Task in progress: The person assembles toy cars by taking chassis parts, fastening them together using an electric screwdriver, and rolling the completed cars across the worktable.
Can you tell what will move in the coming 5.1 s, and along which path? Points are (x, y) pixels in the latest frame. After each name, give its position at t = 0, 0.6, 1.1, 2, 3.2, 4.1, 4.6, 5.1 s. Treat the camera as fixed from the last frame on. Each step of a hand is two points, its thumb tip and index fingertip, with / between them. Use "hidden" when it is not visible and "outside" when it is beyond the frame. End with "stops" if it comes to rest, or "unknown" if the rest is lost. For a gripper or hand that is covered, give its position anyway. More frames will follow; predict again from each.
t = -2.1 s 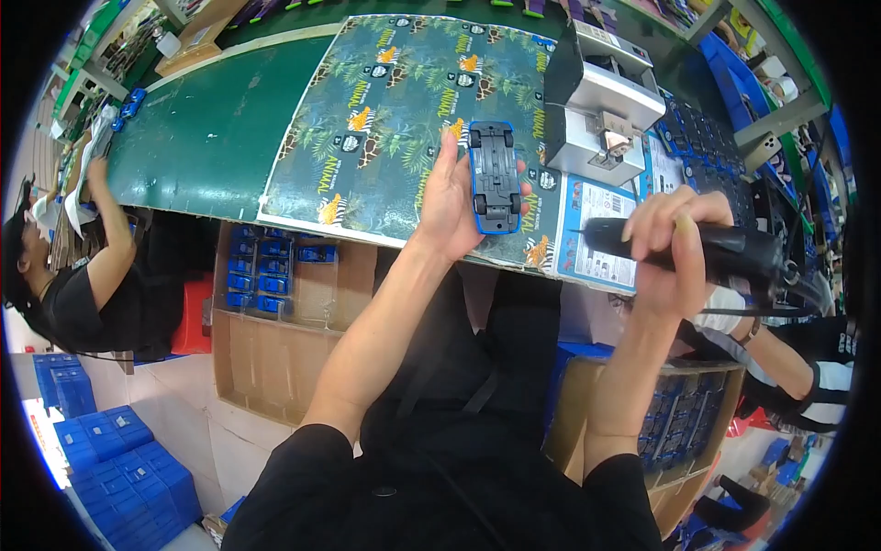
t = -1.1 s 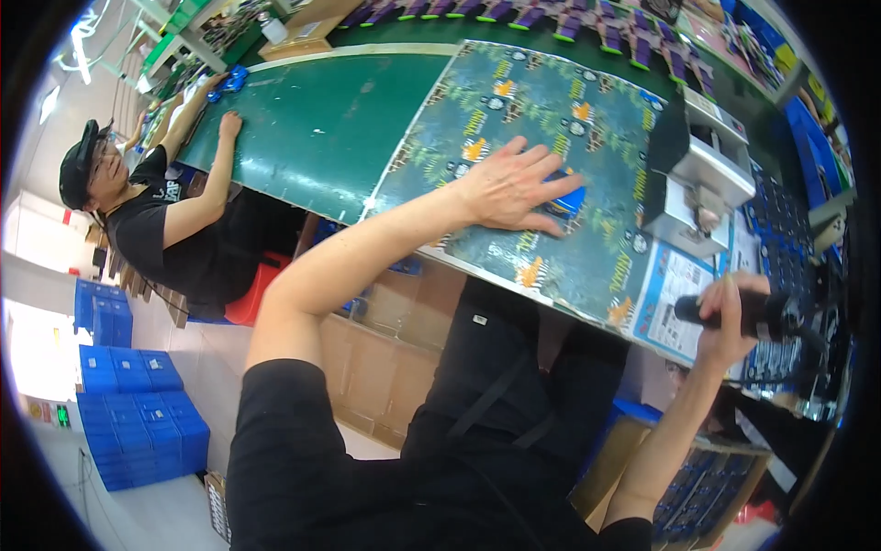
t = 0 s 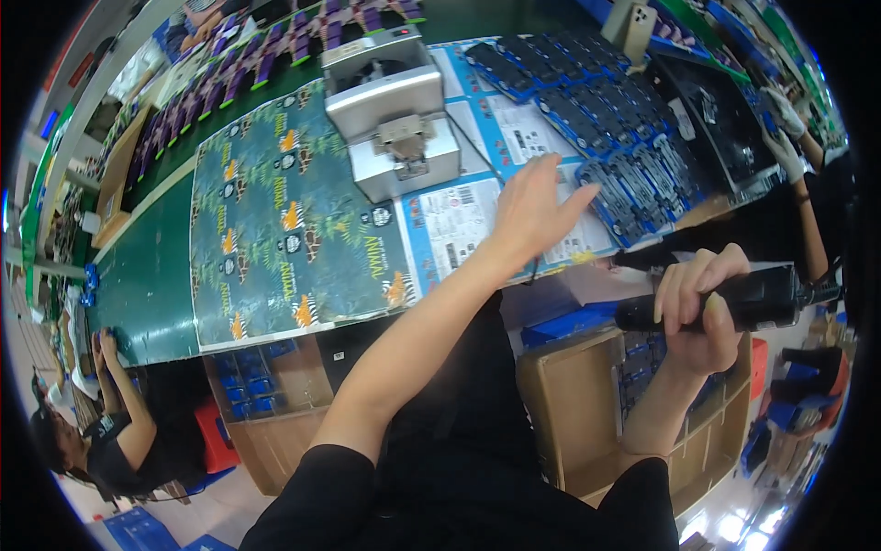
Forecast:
black electric screwdriver: (716, 302) (701, 281) (389, 97) (355, 213) hidden hidden (420, 72) (391, 118)
blue toy car: (608, 204) (402, 231) (346, 266) (350, 265) (293, 258) (321, 250) (304, 265) (297, 270)
left hand: (589, 194)/(557, 165) (386, 207)/(386, 197) (356, 234)/(360, 224) (364, 232)/(364, 218) (306, 223)/(309, 203) (366, 247)/(340, 205) (347, 259)/(325, 222) (342, 258)/(321, 223)
right hand: (721, 303)/(712, 278) (734, 276)/(720, 252) (337, 84)/(354, 78) (331, 166)/(345, 154) unknown

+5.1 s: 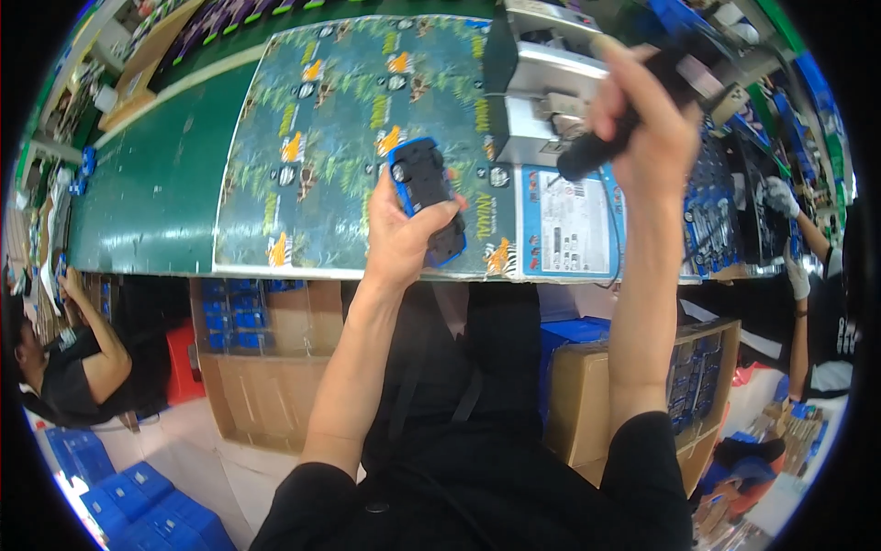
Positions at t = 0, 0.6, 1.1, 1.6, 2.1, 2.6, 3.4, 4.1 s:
black electric screwdriver: (644, 110) (582, 257) (538, 251) (555, 259) (642, 219) (639, 216) (648, 232) (759, 346)
blue toy car: (428, 201) (428, 195) (427, 190) (425, 188) (415, 197) (391, 181) (88, 191) (88, 191)
left hand: (458, 204)/(440, 157) (453, 197)/(430, 150) (453, 195)/(436, 151) (440, 184)/(433, 152) (372, 155)/(424, 149) (414, 172)/(402, 129) (226, 203)/(202, 184) (650, 165)/(612, 130)
right hand: (633, 64)/(616, 71) (611, 232)/(604, 224) (565, 250)/(553, 228) (543, 266)/(559, 227) (622, 185)/(626, 187) (624, 186)/(628, 187) (643, 196)/(647, 202) (750, 355)/(745, 326)

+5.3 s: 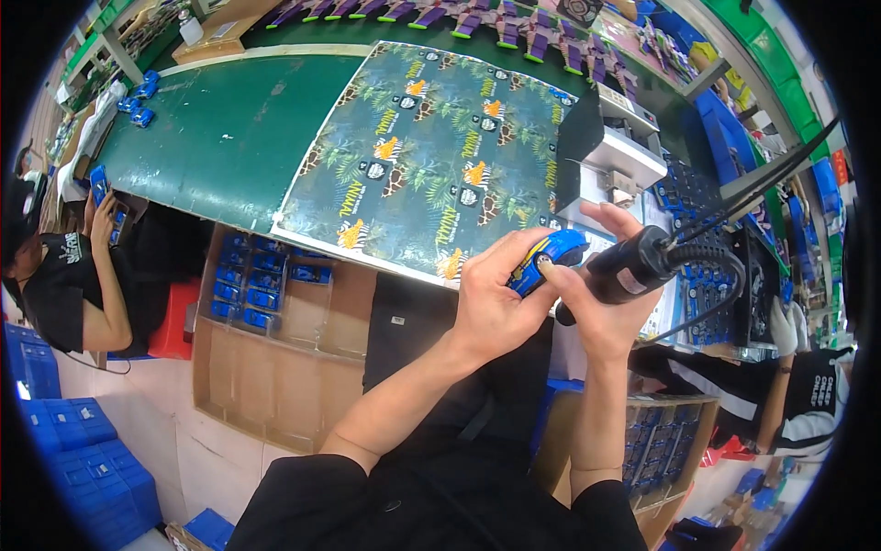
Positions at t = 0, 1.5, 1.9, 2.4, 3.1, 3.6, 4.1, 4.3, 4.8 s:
black electric screwdriver: (617, 273) (732, 264) (705, 190) (699, 250) (669, 238) (674, 256) (722, 224) (695, 177) (678, 293)
blue toy car: (546, 260) (541, 267) (535, 261) (536, 260) (540, 260) (540, 262) (551, 267) (518, 241) (521, 233)
left hand: (563, 275)/(555, 234) (560, 249)/(561, 241) (552, 237)/(553, 229) (557, 239)/(556, 231) (562, 243)/(560, 233) (562, 243)/(560, 229) (558, 292)/(558, 239) (536, 242)/(531, 214) (542, 241)/(529, 208)
right hand: (551, 270)/(605, 212) (720, 226)/(724, 218) (677, 149)/(685, 164) (709, 218)/(705, 218) (630, 206)/(657, 215) (661, 221)/(664, 231) (714, 180)/(714, 190) (665, 140)/(668, 157) (693, 274)/(684, 270)

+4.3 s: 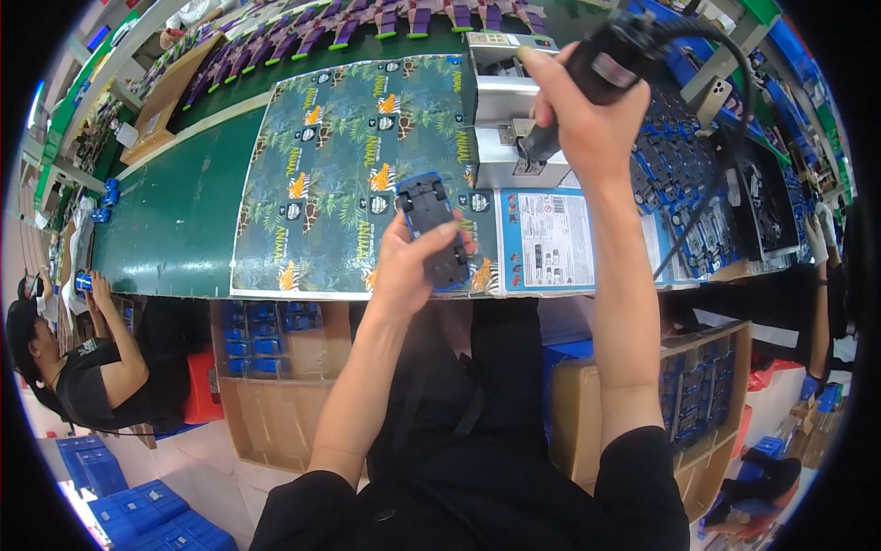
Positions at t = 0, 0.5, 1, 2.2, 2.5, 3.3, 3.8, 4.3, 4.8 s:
black electric screwdriver: (589, 85) (584, 250) (556, 243) (603, 267) (625, 218) (627, 219) (629, 216) (631, 264) (593, 279)
blue toy car: (435, 231) (441, 222) (444, 222) (451, 227) (445, 235) (432, 245) (437, 250) (465, 271) (469, 288)
left hand: (450, 227)/(444, 198) (457, 224)/(441, 193) (463, 224)/(441, 191) (401, 188)/(455, 193) (385, 193)/(460, 194) (438, 235)/(457, 214) (422, 224)/(462, 220) (484, 253)/(479, 232) (493, 271)/(493, 250)
right hand: (528, 60)/(545, 77) (596, 218)/(585, 215) (531, 220)/(551, 210) (568, 283)/(592, 254) (594, 190)/(609, 192) (585, 194)/(603, 195) (586, 195)/(605, 194) (673, 278)/(655, 238) (522, 315)/(584, 268)

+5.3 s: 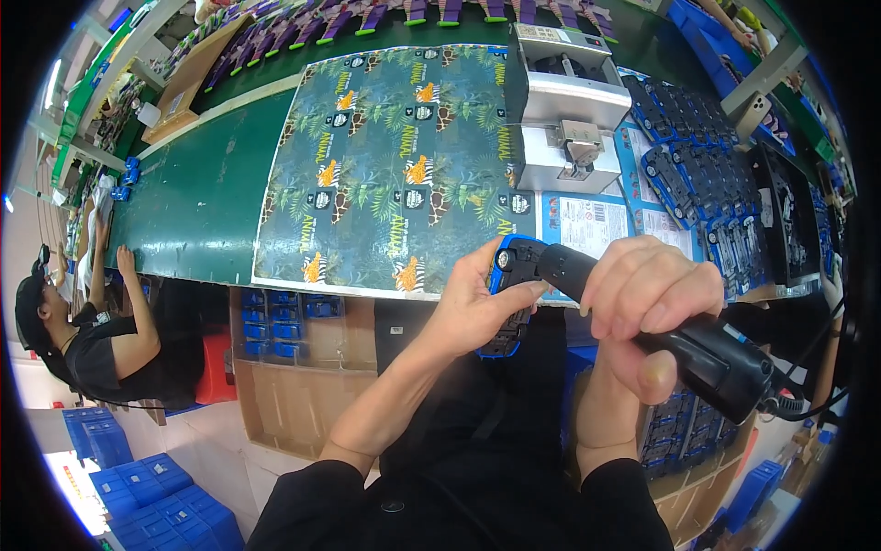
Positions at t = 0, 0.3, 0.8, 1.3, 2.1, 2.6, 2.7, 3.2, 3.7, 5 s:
black electric screwdriver: (658, 325) (710, 314) (660, 247) (712, 329) (762, 367) (681, 258) (640, 211) (634, 206) (599, 239) (661, 180)
blue toy car: (509, 296) (502, 225) (239, 205) (136, 245) stops
blue toy car: (666, 182) (666, 182) (666, 182) (666, 182) (683, 174) (456, 257) (454, 249) (453, 262) (512, 265) (491, 250)
left hand: (542, 285)/(541, 263) (532, 255)/(509, 207) (272, 247)/(230, 190) (539, 302)/(553, 273) (688, 190)/(664, 145) (459, 199)/(468, 199) (473, 209)/(473, 202) (489, 240)/(485, 219) (541, 271)/(536, 237) (511, 244)/(504, 213)
right hand: (653, 393)/(663, 319) (763, 385)/(757, 301) (659, 221)/(660, 225) (697, 331)/(702, 302) (742, 356)/(746, 337) (675, 217)/(687, 219) (613, 177)/(628, 175) (584, 172)/(601, 170) (526, 255)/(557, 206) (628, 145)/(639, 141)

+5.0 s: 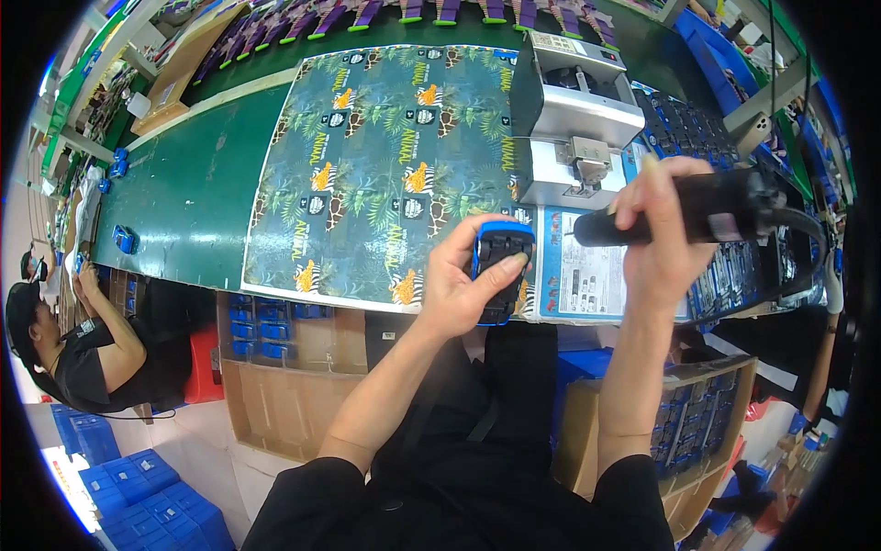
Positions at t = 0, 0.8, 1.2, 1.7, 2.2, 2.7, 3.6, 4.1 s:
black electric screwdriver: (677, 212) (656, 218) (656, 218) (656, 218) (656, 218) (665, 215) (663, 223) (619, 246)
blue toy car: (501, 270) (542, 372) (557, 403) (576, 409) (530, 358) (507, 268) (496, 259) (490, 258)
left hand: (516, 259)/(510, 226) (542, 345)/(540, 295) (546, 378)/(544, 325) (545, 401)/(544, 338) (527, 330)/(521, 283) (522, 231)/(517, 213) (529, 229)/(521, 209) (527, 228)/(519, 205)
right hand: (648, 173)/(658, 168) (541, 336)/(559, 295) (543, 361)/(554, 331) (522, 395)/(528, 358) (570, 316)/(575, 295) (677, 166)/(665, 157) (728, 191)/(693, 173) (608, 222)/(605, 202)

